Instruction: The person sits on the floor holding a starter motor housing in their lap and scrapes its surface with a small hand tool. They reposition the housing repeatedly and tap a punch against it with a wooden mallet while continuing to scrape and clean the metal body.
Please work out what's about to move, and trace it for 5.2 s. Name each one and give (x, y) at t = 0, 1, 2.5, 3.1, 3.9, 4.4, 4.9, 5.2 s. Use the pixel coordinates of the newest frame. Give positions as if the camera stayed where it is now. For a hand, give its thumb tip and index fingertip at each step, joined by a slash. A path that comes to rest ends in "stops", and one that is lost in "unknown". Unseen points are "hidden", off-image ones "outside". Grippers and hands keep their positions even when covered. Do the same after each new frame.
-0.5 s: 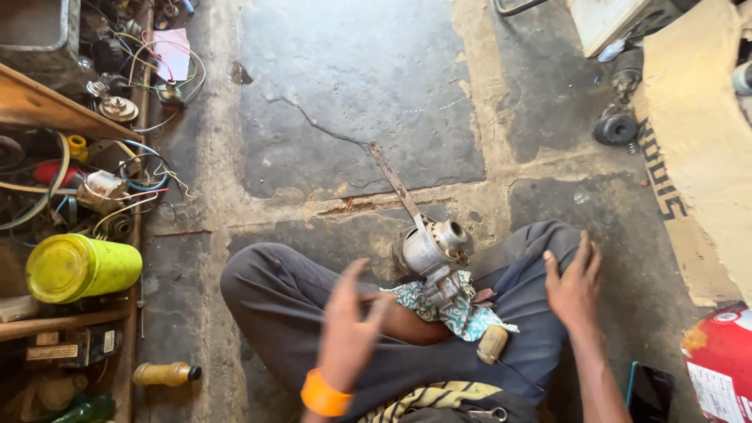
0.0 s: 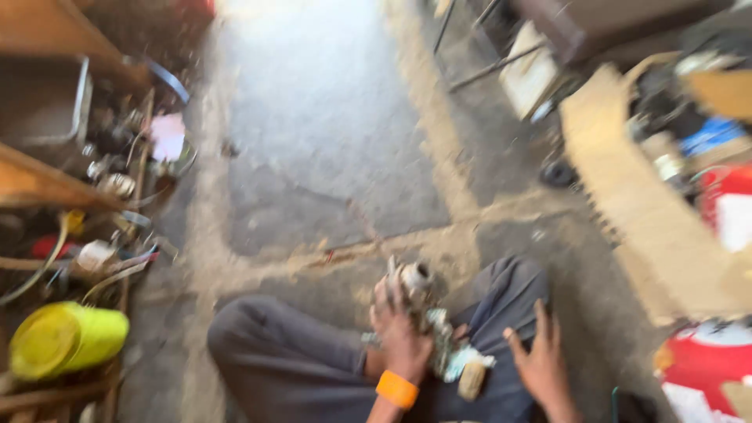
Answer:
wooden-handled scraping tool: (471, 378) (471, 378) (451, 314) (454, 298) (453, 321) (468, 323) (476, 316) (474, 308)
left hand: (426, 322)/(390, 278) (410, 324)/(396, 320) (434, 333)/(424, 328) stops
right hand: (508, 335)/(542, 302) (490, 402)/(491, 397) (432, 328)/(434, 321) (436, 319)/(437, 317) (437, 328)/(436, 319) (439, 326)/(444, 323) (444, 319)/(447, 317) (443, 320)/(447, 319)

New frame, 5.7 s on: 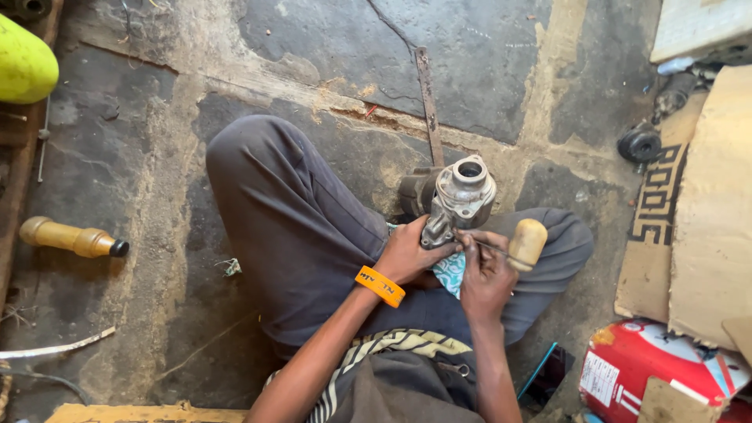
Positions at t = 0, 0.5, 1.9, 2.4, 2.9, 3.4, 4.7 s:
wooden-handled scraping tool: (521, 246) (519, 242) (512, 250) (511, 253) (514, 239) (508, 242) (504, 252)
left hand: (457, 249)/(440, 230) (451, 247)/(433, 230) (446, 249)/(436, 224) (448, 249)/(437, 226) (446, 251)/(436, 228) (446, 252)/(438, 227) (441, 246)/(429, 226)
right hand: (468, 241)/(472, 234) (464, 225)/(465, 220) (461, 234)/(465, 228) (459, 235)/(462, 231) (461, 234)/(465, 230) (458, 237)/(461, 231) (452, 236)/(453, 234)

